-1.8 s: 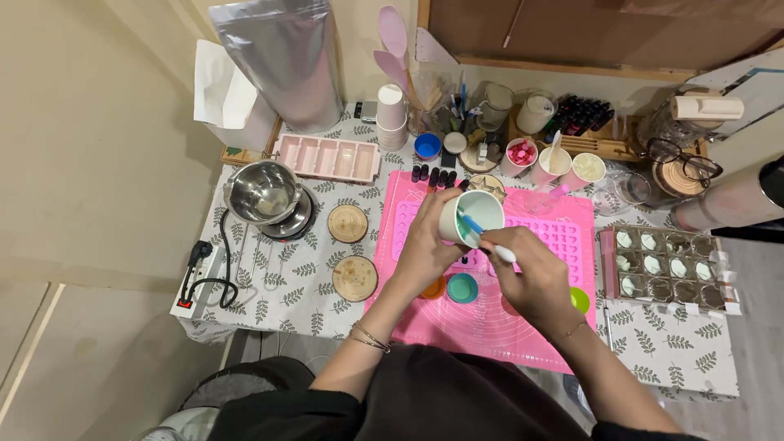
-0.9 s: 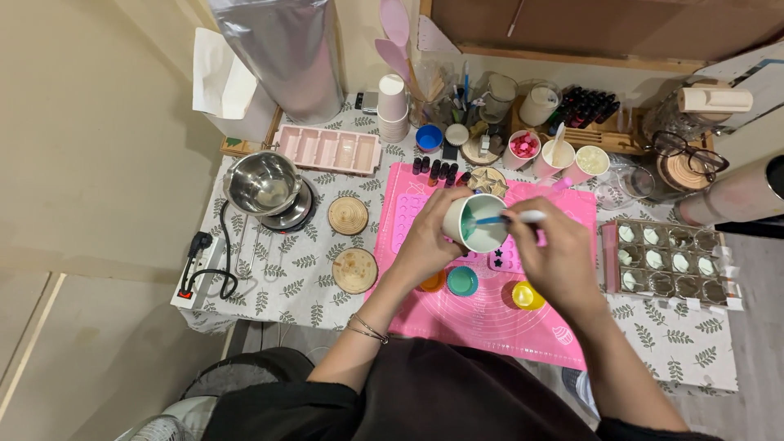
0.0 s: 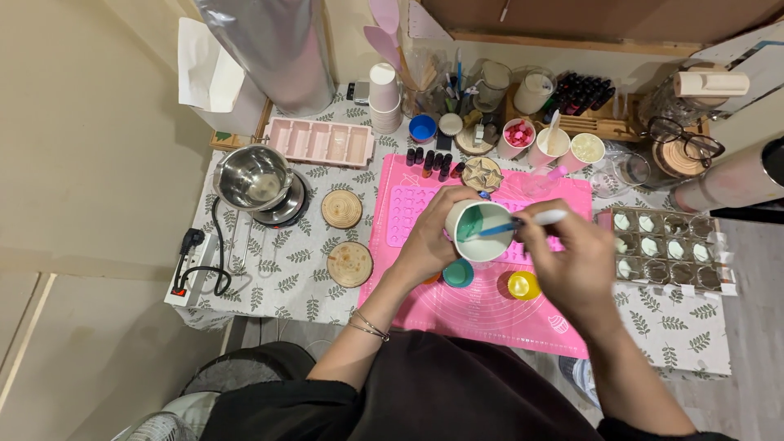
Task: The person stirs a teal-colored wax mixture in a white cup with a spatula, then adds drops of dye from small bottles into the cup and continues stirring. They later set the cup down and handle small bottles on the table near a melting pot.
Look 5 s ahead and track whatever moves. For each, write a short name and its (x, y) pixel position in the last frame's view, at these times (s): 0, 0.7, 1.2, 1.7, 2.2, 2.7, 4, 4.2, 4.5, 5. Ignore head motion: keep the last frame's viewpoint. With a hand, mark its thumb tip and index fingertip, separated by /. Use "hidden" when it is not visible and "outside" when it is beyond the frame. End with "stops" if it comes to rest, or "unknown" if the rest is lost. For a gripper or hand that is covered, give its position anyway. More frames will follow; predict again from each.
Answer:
white paper cup: (480, 230) (475, 222) (470, 215) (469, 211) (471, 215) (468, 215) (471, 205) stops
blue and white spatula: (514, 227) (496, 228) (512, 221) (487, 232) (492, 221) (488, 224) (507, 207) stops
left hand: (486, 250)/(475, 199) (491, 248)/(477, 194) (483, 243)/(472, 188) (482, 237)/(472, 185) (481, 239)/(474, 186) (479, 239)/(471, 187) (476, 224)/(468, 177) (479, 226)/(474, 177) (474, 225)/(465, 176) (480, 223)/(472, 175)
right hand: (523, 218)/(523, 215) (505, 244)/(493, 229) (529, 236)/(513, 226) (499, 254)/(479, 237) (505, 242)/(483, 220) (501, 243)/(481, 225) (515, 219)/(503, 207) (505, 220)/(495, 204) (515, 222)/(503, 210) (510, 227)/(496, 207)

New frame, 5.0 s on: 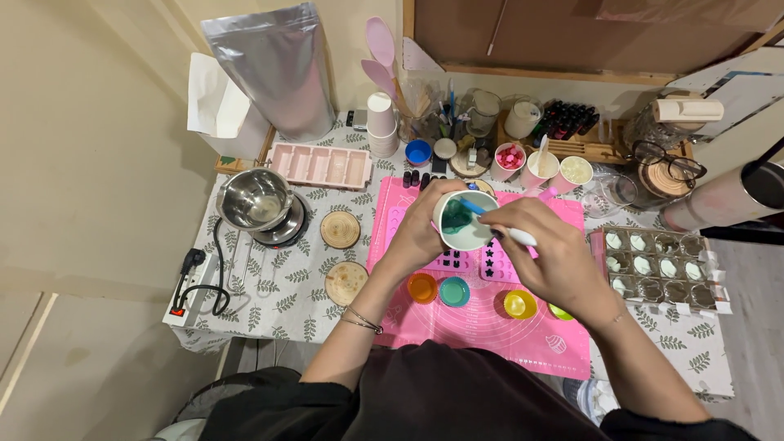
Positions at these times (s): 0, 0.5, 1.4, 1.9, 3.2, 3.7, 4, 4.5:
white paper cup: (467, 220) (466, 218) (465, 214) (465, 214) (458, 208) (457, 211) stops
blue and white spatula: (496, 222) (497, 220) (498, 237) (492, 240) (467, 227) (471, 231) (467, 230) (462, 234)
left hand: (474, 235)/(466, 190) (472, 233)/(464, 188) (469, 222)/(455, 185) (470, 218)/(454, 186) (470, 219)/(448, 184) (470, 222)/(448, 187) stops
right hand: (501, 237)/(487, 218) (504, 234)/(494, 219) (505, 245)/(501, 238) (496, 250)/(493, 245) (467, 244)/(460, 227) (472, 245)/(465, 232) (468, 245)/(462, 232) (465, 246)/(457, 234)

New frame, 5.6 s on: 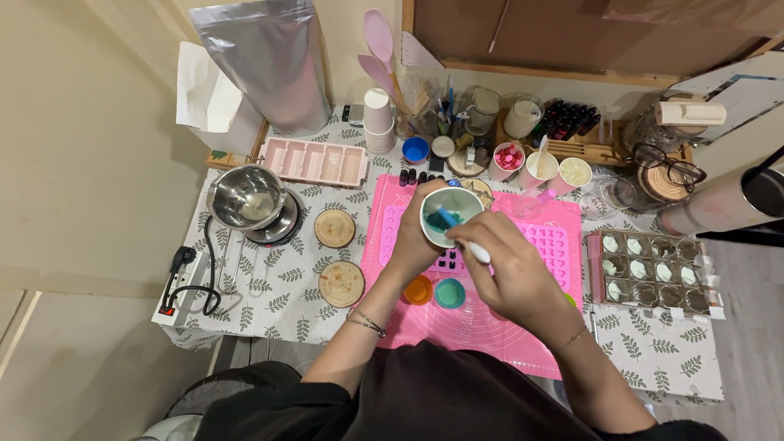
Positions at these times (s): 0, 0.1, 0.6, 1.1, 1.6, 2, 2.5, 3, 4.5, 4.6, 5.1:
blue and white spatula: (462, 233) (463, 230) (464, 241) (479, 219) (483, 206) (476, 210) (470, 212) (480, 208) (470, 210) (481, 207) (468, 212)
left hand: (467, 229)/(448, 190) (468, 227)/(450, 189) (472, 231)/(454, 189) (467, 241)/(459, 189) (469, 241)/(466, 191) (470, 240)/(462, 187) (471, 240)/(466, 186) (468, 237)/(462, 185) (462, 239)/(455, 189) (461, 237)/(454, 189) (459, 236)/(450, 184)
right hand: (464, 251)/(452, 237) (464, 250)/(451, 231) (469, 264)/(454, 247) (491, 231)/(479, 221) (493, 210)/(479, 205) (487, 215)/(479, 205) (478, 224)/(467, 211) (487, 220)/(475, 205) (485, 217)/(467, 211) (501, 215)/(480, 207) (482, 219)/(466, 213)

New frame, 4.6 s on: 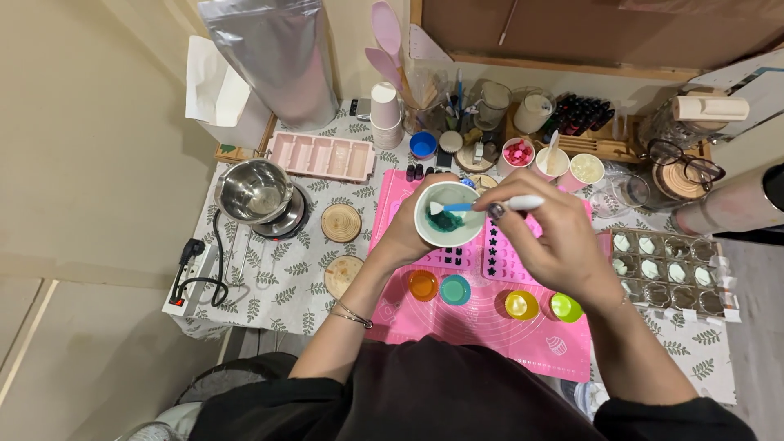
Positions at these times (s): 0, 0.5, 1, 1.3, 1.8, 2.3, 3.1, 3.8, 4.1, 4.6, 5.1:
blue and white spatula: (485, 206) (472, 210) (470, 219) (471, 221) (482, 225) (495, 222) (472, 222) (496, 220) (504, 218) (490, 222) (490, 237)
right hand: (505, 214)/(484, 206) (486, 218)/(470, 212) (483, 234)/(468, 223) (484, 236)/(470, 227) (499, 238)/(478, 234) (522, 234)/(500, 227) (483, 230)/(472, 219) (515, 228)/(501, 218) (523, 226)/(506, 218) (503, 230)/(494, 220) (493, 260)/(485, 240)

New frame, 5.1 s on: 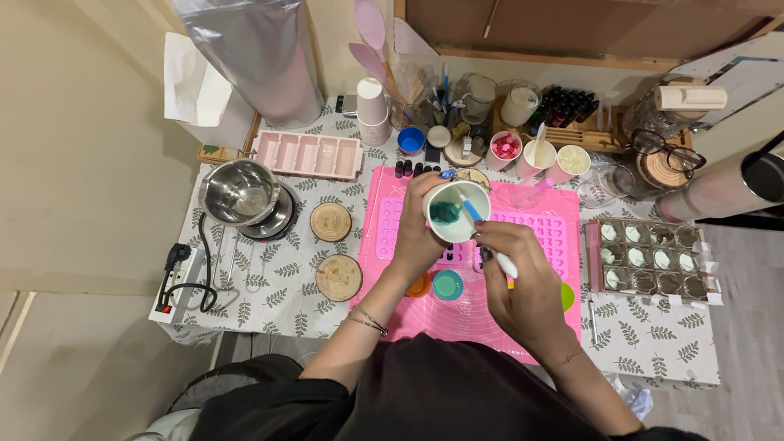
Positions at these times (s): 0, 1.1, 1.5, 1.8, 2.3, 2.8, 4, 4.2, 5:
white paper cup: (457, 212) (452, 201) (481, 206) (484, 214) (465, 204) (472, 209) (469, 207) (470, 206) (481, 211)
blue and white spatula: (486, 234) (489, 237) (519, 218) (529, 220) (491, 240) (486, 238) (498, 233) stops
left hand: (465, 220)/(444, 183) (458, 210)/(430, 179) (492, 237)/(461, 180) (493, 242)/(469, 188) (478, 220)/(441, 179) (478, 219)/(447, 180) (479, 219)/(447, 184) (482, 219)/(447, 182) (484, 221)/(457, 184)
right hand: (490, 257)/(482, 236) (498, 255)/(495, 241) (535, 231)/(522, 219) (546, 235)/(536, 226) (500, 263)/(494, 248) (493, 260)/(486, 246) (508, 256)/(500, 241) stops

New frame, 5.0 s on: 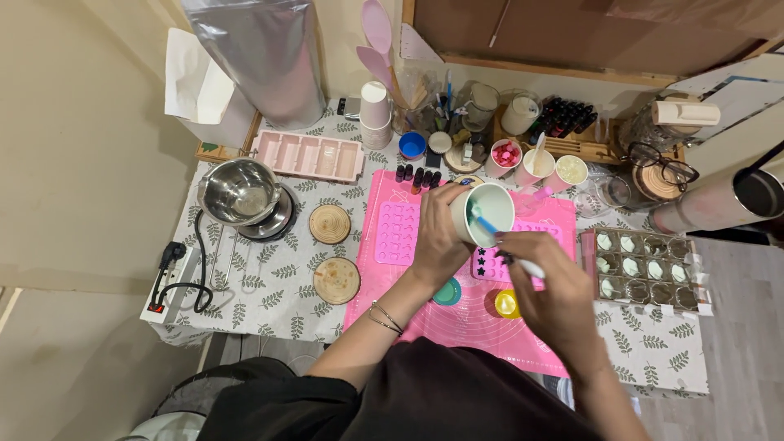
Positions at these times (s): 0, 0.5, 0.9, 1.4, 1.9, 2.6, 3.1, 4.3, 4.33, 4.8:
white paper cup: (484, 214) (481, 214) (488, 219) (493, 224) (482, 220) (483, 220) (484, 219) (562, 274) (562, 275) (530, 262)
blue and white spatula: (505, 240) (519, 246) (518, 241) (521, 234) (532, 230) (542, 227) (565, 220) (543, 227) (540, 227) (510, 216)
left hand: (486, 225)/(462, 187) (492, 230)/(462, 186) (486, 228)/(469, 191) (491, 234)/(473, 195) (486, 230)/(462, 192) (486, 236)/(465, 193) (495, 238)/(468, 196) (575, 306)/(583, 243) (573, 304)/(580, 242) (537, 283)/(548, 231)
right hand: (510, 261)/(508, 245) (527, 265)/(523, 250) (523, 249)/(520, 238) (526, 242)/(518, 226) (544, 242)/(533, 228) (553, 233)/(542, 221) (602, 219)/(596, 211) (577, 244)/(569, 231) (587, 243)/(580, 227) (540, 269)/(550, 251)

